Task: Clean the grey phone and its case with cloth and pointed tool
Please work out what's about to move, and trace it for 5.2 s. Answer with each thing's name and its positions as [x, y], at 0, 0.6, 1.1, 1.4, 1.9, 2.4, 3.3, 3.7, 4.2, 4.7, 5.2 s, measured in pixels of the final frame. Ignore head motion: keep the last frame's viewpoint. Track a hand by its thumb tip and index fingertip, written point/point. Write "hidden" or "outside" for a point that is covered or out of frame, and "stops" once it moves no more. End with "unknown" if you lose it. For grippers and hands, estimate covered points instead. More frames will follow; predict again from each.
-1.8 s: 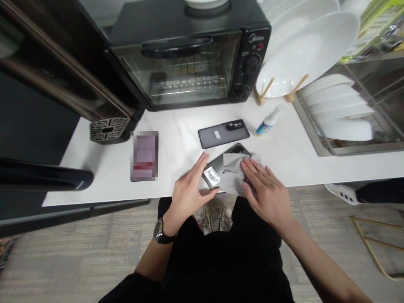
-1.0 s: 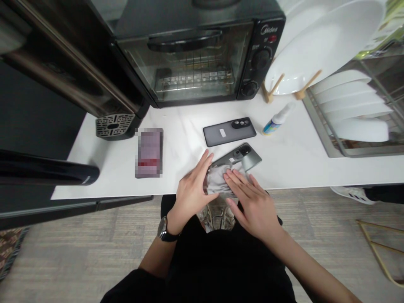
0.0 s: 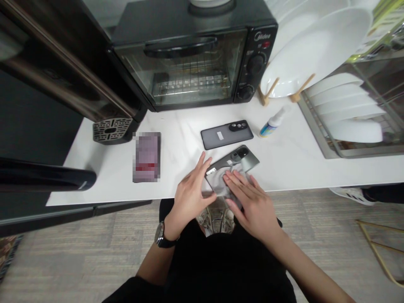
light grey cleaning cloth: [226, 180] [216, 168] [245, 173] [237, 161] [230, 182] [230, 161] [223, 164] [246, 174] [220, 177] [218, 178] [218, 180]
left hand: [214, 190]/[213, 159] [206, 187]/[211, 156] [218, 190]/[212, 155] [217, 189]/[212, 155] [215, 190]/[211, 156] [216, 189]/[214, 156] [215, 188]/[213, 156] [217, 189]/[211, 154] stops
right hand: [229, 199]/[225, 176] [204, 187]/[207, 164] [248, 183]/[246, 161] [226, 169]/[232, 148] [230, 201]/[226, 178] [221, 170]/[223, 152] [213, 180]/[216, 158] [243, 185]/[239, 164] [220, 193]/[215, 170] [223, 197]/[214, 176] [220, 199]/[212, 179]

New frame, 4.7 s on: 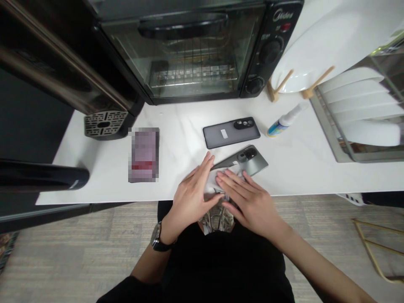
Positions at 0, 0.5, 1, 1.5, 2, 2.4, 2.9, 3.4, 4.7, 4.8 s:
grey phone: [239, 166] [240, 169] [247, 171] [236, 174] [233, 176] [238, 178] [244, 165] [236, 166] [240, 167] [241, 164]
light grey cleaning cloth: [222, 181] [222, 184] [224, 173] [231, 173] [243, 169] [249, 168] [218, 177] [242, 167] [254, 157] [251, 158]
left hand: [221, 193]/[215, 156] [221, 193]/[216, 157] [218, 194]/[217, 160] [220, 194]/[214, 159] [224, 190]/[213, 168] [229, 192]/[221, 176] [217, 178]/[222, 161] [223, 177]/[225, 177] [226, 178]/[228, 171] [224, 177]/[226, 174]
right hand: [226, 201]/[217, 179] [223, 204]/[215, 183] [222, 190]/[219, 167] [230, 180]/[225, 160] [244, 167]/[233, 157] [254, 163]/[244, 153] [224, 189]/[209, 178] [245, 166]/[239, 162] [264, 147]/[259, 157] [255, 148]/[251, 159]

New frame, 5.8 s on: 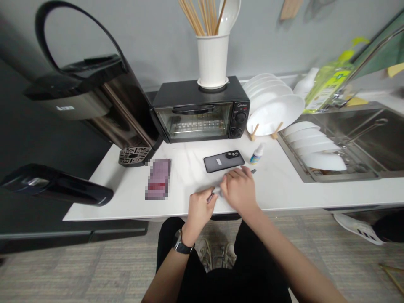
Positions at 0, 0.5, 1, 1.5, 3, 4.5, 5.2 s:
light grey cleaning cloth: [221, 187] [226, 187] [213, 191] [241, 180] [204, 187] [226, 185] [242, 181]
left hand: [213, 194]/[215, 199] [216, 193]/[218, 196] [211, 194]/[215, 200] [219, 192]/[220, 191] [207, 198]/[212, 202] [217, 193]/[219, 193] [220, 193]/[222, 189]
right hand: [223, 176]/[224, 183] [230, 184]/[228, 180] [215, 181]/[217, 185] [238, 177]/[240, 176] [205, 195]/[200, 186] [227, 173]/[229, 180] [243, 169]/[244, 178]

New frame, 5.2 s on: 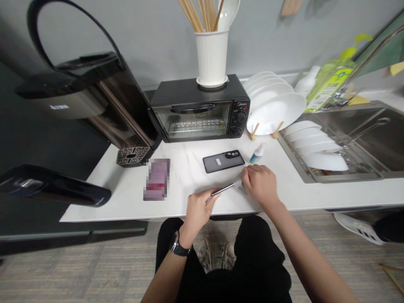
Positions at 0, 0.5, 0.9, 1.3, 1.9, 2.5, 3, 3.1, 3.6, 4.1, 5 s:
light grey cleaning cloth: [242, 182] [206, 195] [243, 180] [201, 191] [236, 182] [238, 186] [206, 191] [211, 195] [218, 186] [237, 181] [234, 184]
left hand: [220, 194]/[221, 190] [207, 198]/[213, 200] [219, 194]/[221, 190] [207, 197]/[212, 203] [219, 194]/[219, 193] [218, 194]/[220, 193] [207, 196]/[211, 204] [209, 195]/[213, 201] [213, 194]/[215, 199] [219, 195]/[222, 190] [218, 194]/[220, 193]
right hand: [243, 170]/[244, 178] [207, 200]/[200, 188] [245, 168]/[245, 177] [203, 197]/[197, 187] [232, 169]/[234, 177] [234, 178]/[232, 174] [204, 194]/[200, 186] [211, 194]/[206, 185] [215, 179]/[214, 180] [239, 173]/[235, 175] [232, 171]/[233, 177]

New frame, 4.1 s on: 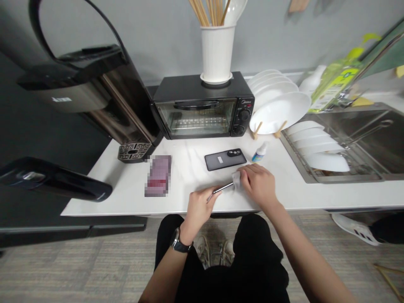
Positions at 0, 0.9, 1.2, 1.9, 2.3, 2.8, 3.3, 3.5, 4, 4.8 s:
light grey cleaning cloth: [239, 179] [235, 183] [209, 205] [204, 189] [241, 181] [224, 187] [219, 193] [241, 181] [244, 183] [212, 198]
left hand: [220, 193]/[223, 189] [220, 192]/[222, 191] [211, 196]/[214, 202] [209, 196]/[213, 202] [220, 193]/[224, 188] [215, 193]/[219, 195] [213, 195]/[220, 195] [221, 193]/[225, 187] [220, 194]/[225, 189] [213, 194]/[218, 198]
right hand: [241, 172]/[237, 174] [234, 169]/[234, 176] [203, 195]/[198, 185] [203, 190]/[202, 188] [242, 170]/[238, 173] [228, 176]/[227, 180] [223, 183]/[218, 180] [243, 171]/[237, 173] [245, 172]/[240, 175] [216, 187]/[212, 186]

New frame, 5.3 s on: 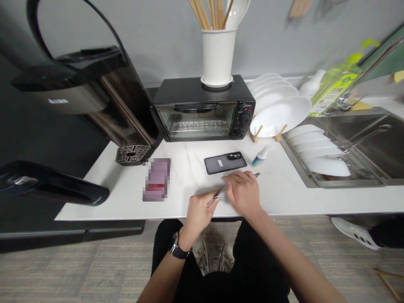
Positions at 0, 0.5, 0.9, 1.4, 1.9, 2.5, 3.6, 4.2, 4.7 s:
light grey cleaning cloth: [225, 191] [237, 187] [233, 190] [219, 196] [211, 203] [215, 195] [226, 182] [227, 184] [238, 179]
left hand: [216, 198]/[221, 197] [220, 197]/[224, 194] [219, 198]/[224, 197] [213, 198]/[219, 202] [211, 196]/[215, 204] [212, 197]/[217, 200] [226, 189]/[232, 195] [226, 186]/[232, 191] [226, 185]/[231, 192]
right hand: [227, 183]/[222, 183] [238, 176]/[232, 177] [237, 178]/[233, 182] [221, 186]/[218, 187] [213, 189]/[209, 191] [218, 184]/[213, 186] [232, 175]/[222, 178] [229, 169]/[229, 177] [238, 162]/[242, 175]

